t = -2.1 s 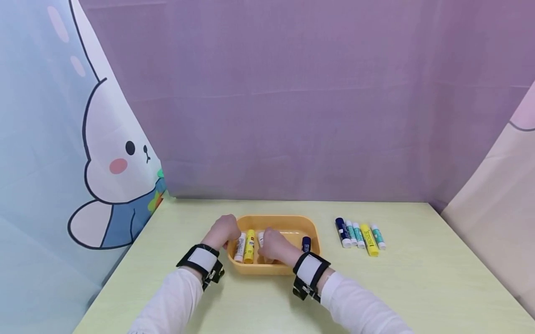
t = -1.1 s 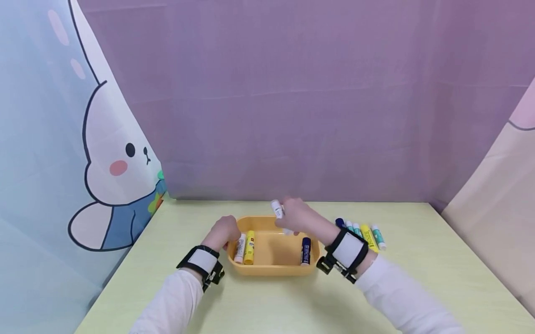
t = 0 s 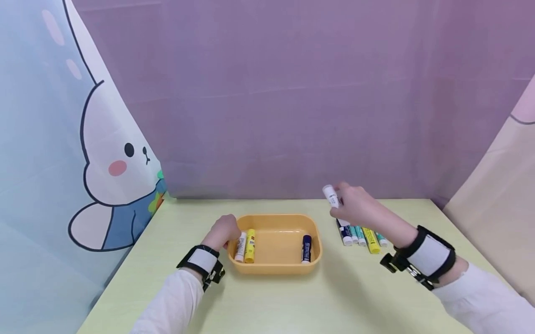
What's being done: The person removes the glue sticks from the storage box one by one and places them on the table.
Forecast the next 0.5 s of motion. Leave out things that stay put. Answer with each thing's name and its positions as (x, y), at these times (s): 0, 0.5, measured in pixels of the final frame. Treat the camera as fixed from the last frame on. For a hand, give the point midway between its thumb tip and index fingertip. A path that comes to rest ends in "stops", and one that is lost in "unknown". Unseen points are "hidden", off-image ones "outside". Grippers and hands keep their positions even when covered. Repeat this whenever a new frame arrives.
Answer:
white glue stick: (336, 204) (340, 219)
right hand: (332, 199) (337, 215)

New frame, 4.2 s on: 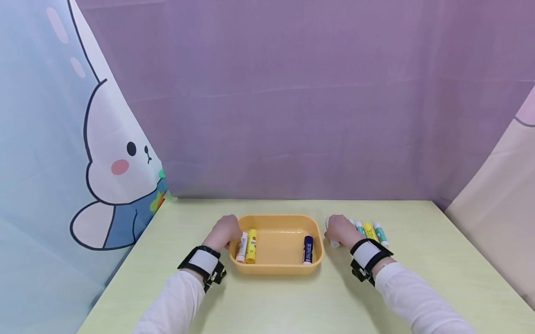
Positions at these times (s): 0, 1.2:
right hand: (329, 236) (309, 191)

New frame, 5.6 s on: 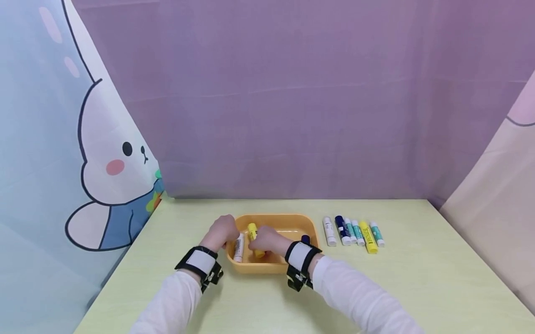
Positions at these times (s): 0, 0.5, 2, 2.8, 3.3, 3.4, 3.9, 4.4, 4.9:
yellow glue stick: (255, 239) (262, 226) (321, 203) (335, 228) (341, 247) (342, 250) (340, 259) stops
right hand: (251, 247) (261, 234) (318, 206) (333, 234) (340, 253) (341, 256) (339, 264) stops

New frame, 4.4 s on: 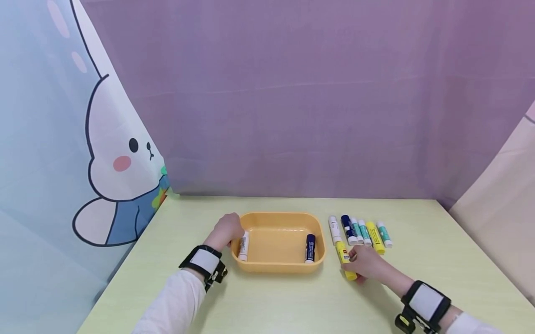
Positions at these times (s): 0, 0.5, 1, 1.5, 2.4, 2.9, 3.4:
right hand: (345, 266) (344, 267) (345, 267) (345, 268) (348, 264) (340, 236) (314, 193)

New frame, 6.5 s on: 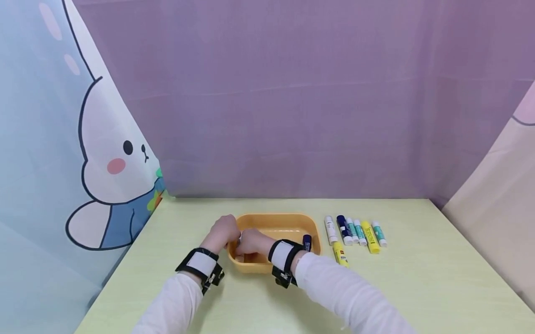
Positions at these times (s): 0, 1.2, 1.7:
white glue stick: (240, 246) (245, 245) (255, 241)
right hand: (238, 256) (242, 256) (250, 243)

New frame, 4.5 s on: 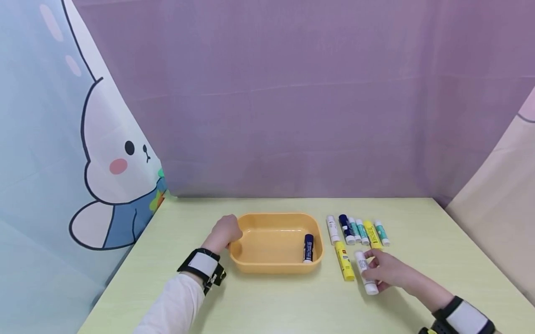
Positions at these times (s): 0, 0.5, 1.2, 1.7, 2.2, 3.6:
right hand: (362, 267) (357, 272) (355, 274) (354, 273) (354, 273) (356, 237)

